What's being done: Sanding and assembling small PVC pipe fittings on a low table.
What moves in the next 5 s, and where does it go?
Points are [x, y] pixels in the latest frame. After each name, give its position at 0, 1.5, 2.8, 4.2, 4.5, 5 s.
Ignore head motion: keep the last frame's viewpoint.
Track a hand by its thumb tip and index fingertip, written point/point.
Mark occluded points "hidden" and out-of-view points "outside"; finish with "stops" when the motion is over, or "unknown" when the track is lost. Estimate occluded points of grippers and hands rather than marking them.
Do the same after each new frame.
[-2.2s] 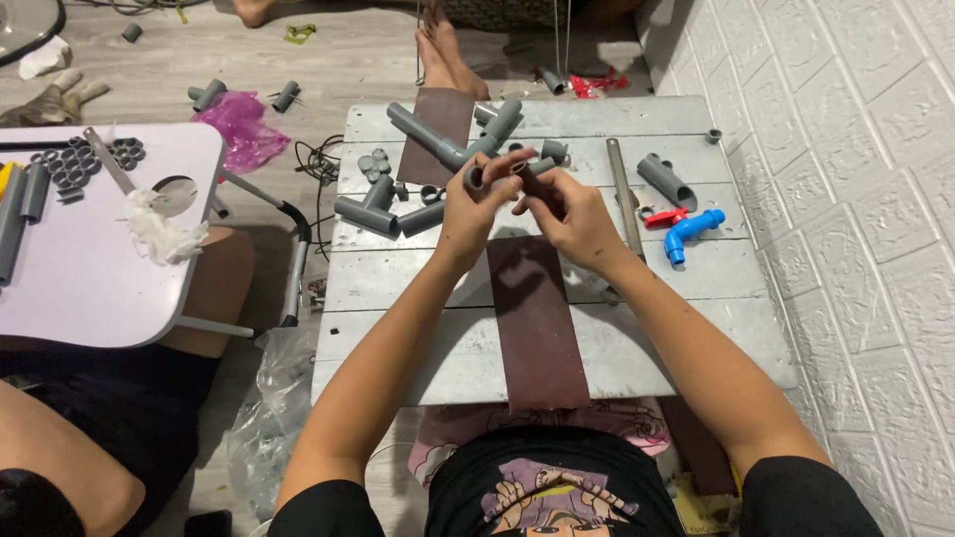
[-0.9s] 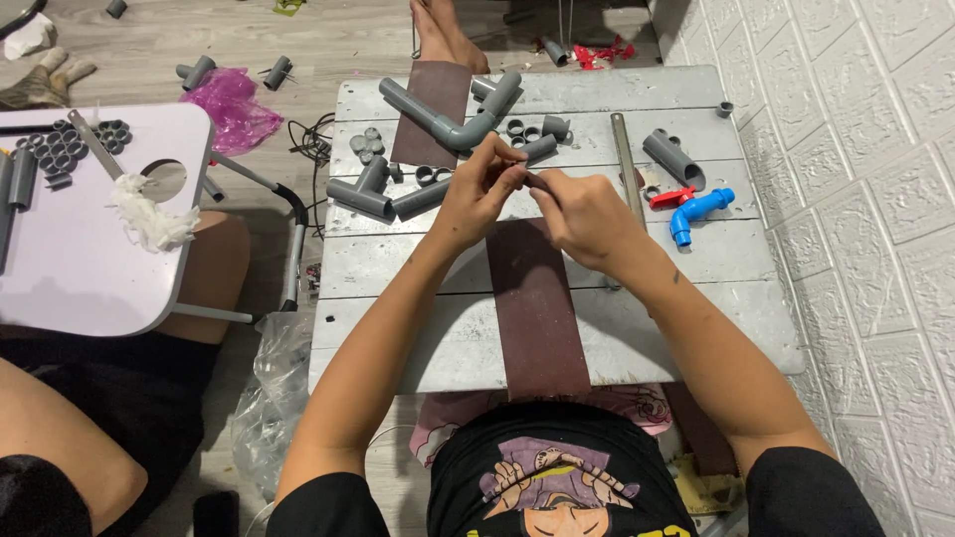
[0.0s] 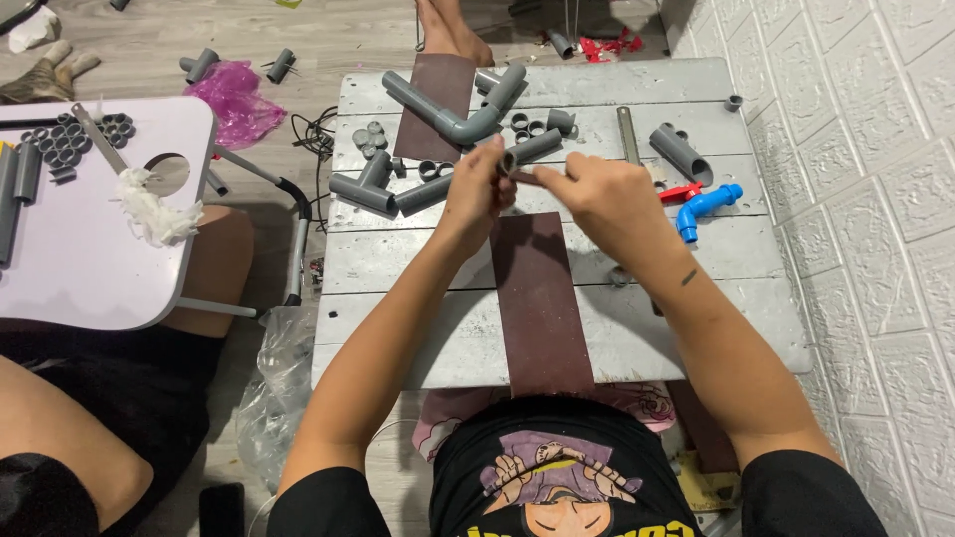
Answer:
small gray PVC ring: [507, 163] [522, 142] [538, 154] [520, 138] [515, 140] [516, 150]
small folded brown sandpaper: [527, 178] [565, 130] [539, 141] [540, 140] [526, 148] [521, 136]
left hand: [498, 137]/[507, 164] [512, 149]/[531, 127] [537, 169]/[531, 138] [519, 156]/[517, 116] [520, 155]/[515, 123] [525, 165]/[517, 131]
right hand: [562, 164]/[537, 160] [578, 154]/[571, 111] [550, 194]/[534, 119] [564, 193]/[557, 118] [549, 195]/[537, 130] [560, 178]/[527, 134]

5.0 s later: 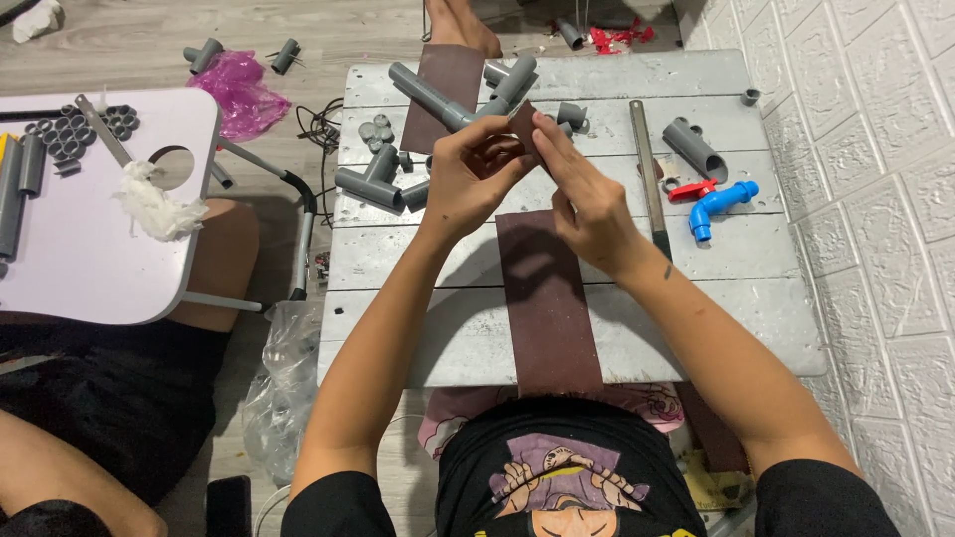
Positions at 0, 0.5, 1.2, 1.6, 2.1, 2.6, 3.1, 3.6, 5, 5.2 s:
small gray PVC ring: [522, 145] [533, 155] [513, 135] [528, 160] [529, 155] [522, 148] [530, 186] [530, 186] [552, 290] [557, 289]
small folded brown sandpaper: [528, 131] [539, 133] [523, 138] [528, 133] [530, 134] [545, 149] [585, 90] stops
left hand: [531, 160]/[523, 125] [538, 169]/[531, 133] [519, 154]/[514, 124] [536, 167]/[525, 151] [533, 167]/[521, 139] [531, 164]/[516, 136] [526, 160]/[515, 182] [502, 124]/[512, 101] [546, 322]/[515, 278] [552, 323]/[519, 279]
right hand: [567, 174]/[534, 129] [581, 153]/[537, 131] [569, 177]/[531, 137] [559, 179]/[533, 132] [551, 185]/[534, 131] [575, 178]/[545, 135] [618, 125]/[607, 148] [721, 114]/[593, 89] [560, 297]/[550, 294] [559, 298]/[552, 292]

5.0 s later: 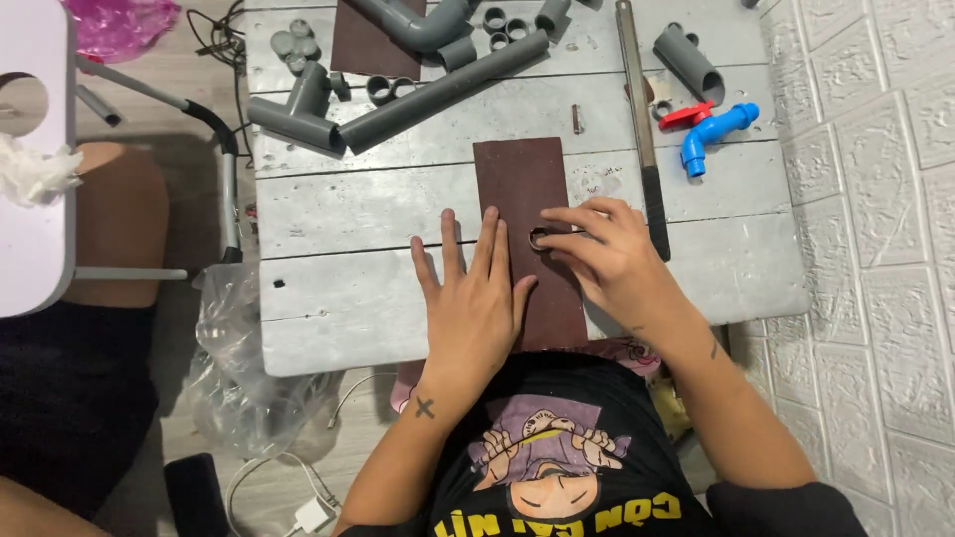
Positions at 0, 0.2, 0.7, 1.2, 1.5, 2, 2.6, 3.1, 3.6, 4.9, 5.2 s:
small gray PVC ring: [540, 239] [546, 236] [525, 246] [525, 230] [558, 247] [539, 256] [539, 248] [545, 253] [537, 239] [531, 247] [557, 246]
right hand: [551, 249]/[539, 246] [549, 249]/[542, 243] [535, 251]/[522, 241] [537, 238]/[521, 223] [555, 257]/[547, 233] [541, 267]/[527, 233] [550, 266]/[550, 231] [555, 255]/[537, 238] [545, 234]/[536, 219] [540, 254]/[530, 224] [555, 255]/[550, 232]

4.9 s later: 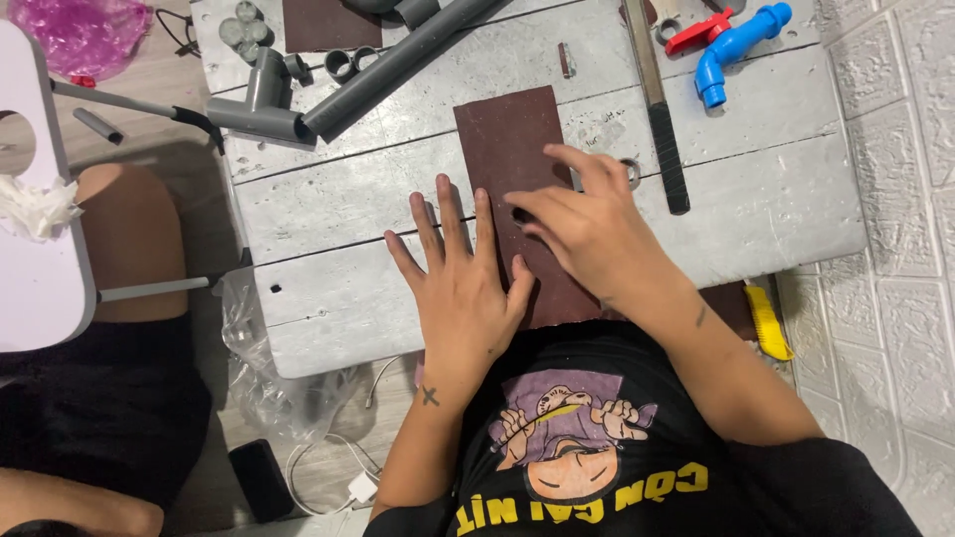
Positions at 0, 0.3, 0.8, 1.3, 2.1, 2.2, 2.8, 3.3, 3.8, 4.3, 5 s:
small gray PVC ring: [522, 215] [551, 212] [536, 226] [528, 210] [533, 219] [512, 208] [566, 245] [533, 246] [512, 216] [640, 220] [590, 265]
small gray PVC ring: [628, 173] [628, 173] [628, 173] [628, 173] [628, 173] [628, 173] [628, 173] [628, 173] [628, 173] [599, 208] [549, 268]
long brown sandpaper sheet: [525, 206] [525, 206] [525, 206] [525, 206] [525, 206] [525, 206] [484, 209] [489, 212] [500, 214] stops
left hand: [521, 264]/[478, 191] [520, 262]/[476, 188] [522, 261]/[478, 186] [521, 260]/[479, 186] [518, 258]/[473, 186] [517, 258]/[473, 186] [486, 258]/[440, 186] [496, 266]/[466, 193] [495, 269]/[472, 192] [593, 192]/[620, 157] [552, 269]/[571, 248]
right hand: [532, 223]/[516, 192] [547, 223]/[539, 199] [539, 232]/[527, 196] [531, 217]/[521, 191] [535, 218]/[523, 194] [520, 213]/[506, 188] [556, 269]/[546, 239] [524, 246]/[519, 232] [507, 221]/[502, 206] [646, 234]/[638, 208] [599, 259]/[600, 261]

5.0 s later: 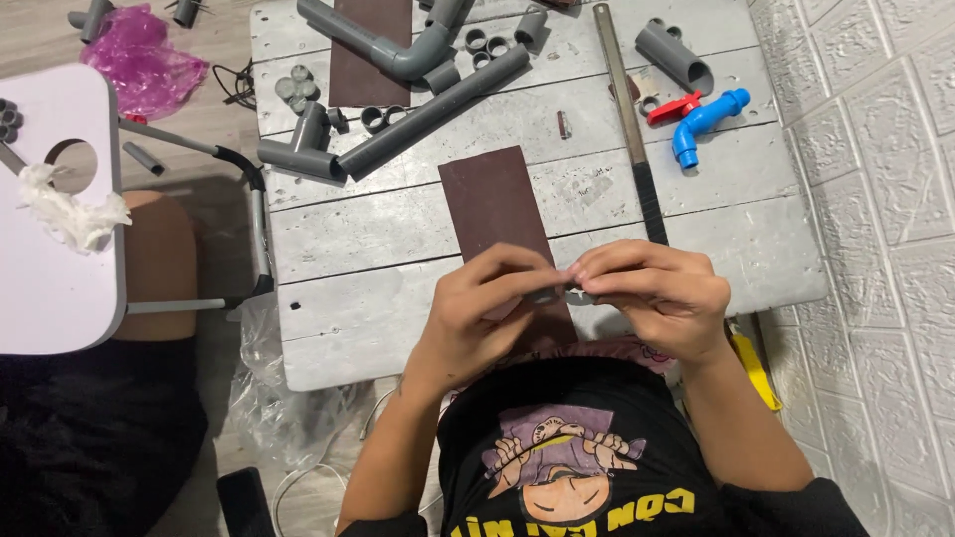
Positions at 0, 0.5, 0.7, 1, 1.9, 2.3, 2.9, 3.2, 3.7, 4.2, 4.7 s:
small gray PVC ring: [579, 294] [573, 309] [572, 311] [570, 313] [568, 310] [559, 307] [550, 313] [548, 307] [555, 308] [549, 296] [543, 303]
small gray PVC ring: [543, 295] [539, 313] [538, 315] [536, 313] [527, 310] [524, 310] [522, 303] [517, 305] [516, 312] [515, 304] [523, 308]
left hand: [547, 297]/[561, 275] [548, 310]/[539, 271] [547, 315]/[531, 273] [548, 317]/[529, 281] [524, 313]/[526, 308] [531, 323]/[520, 307] [533, 323]/[524, 312] [525, 312]/[527, 314] [534, 323]/[520, 287] [529, 324]/[516, 288] [534, 323]/[524, 285]
right hand: [587, 290]/[587, 290] [581, 305]/[584, 307] [579, 308]/[583, 308] [578, 323]/[578, 310] [572, 321]/[572, 307] [566, 316]/[566, 304] [555, 324]/[559, 305] [551, 312]/[556, 296] [549, 311]/[558, 296] [557, 303]/[554, 287] [551, 306]/[545, 300]

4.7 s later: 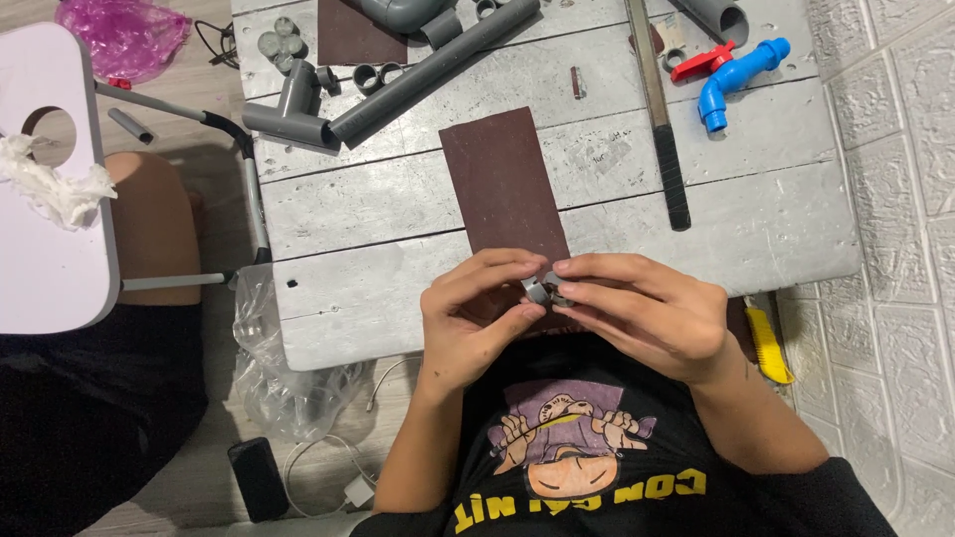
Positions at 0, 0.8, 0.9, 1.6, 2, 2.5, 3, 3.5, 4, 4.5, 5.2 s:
small gray PVC ring: [557, 288] [543, 283] [545, 285] [557, 313] [557, 319] [556, 319] [558, 317] [561, 311] [562, 308] [557, 318] [569, 308]
small gray PVC ring: [534, 291] [526, 296] [528, 297] [535, 322] [538, 329] [535, 330] [537, 316] [545, 311] [541, 302] [540, 318] [543, 304]
left hand: [545, 306]/[536, 264] [551, 308]/[539, 269] [550, 307]/[538, 270] [566, 316]/[547, 298] [556, 318]/[546, 309] [552, 318]/[546, 305] [556, 333]/[531, 305] [561, 336]/[545, 309] [556, 320]/[537, 296] [541, 315]/[534, 310] [562, 322]/[536, 290]
right hand: [565, 291]/[560, 285] [555, 296]/[551, 278] [561, 292]/[557, 270] [565, 312]/[560, 307] [566, 317]/[562, 312] [564, 322]/[563, 315] [559, 332]/[561, 324] [562, 331]/[567, 320] [562, 331]/[566, 313] [559, 340]/[558, 329] [567, 319]/[584, 291]

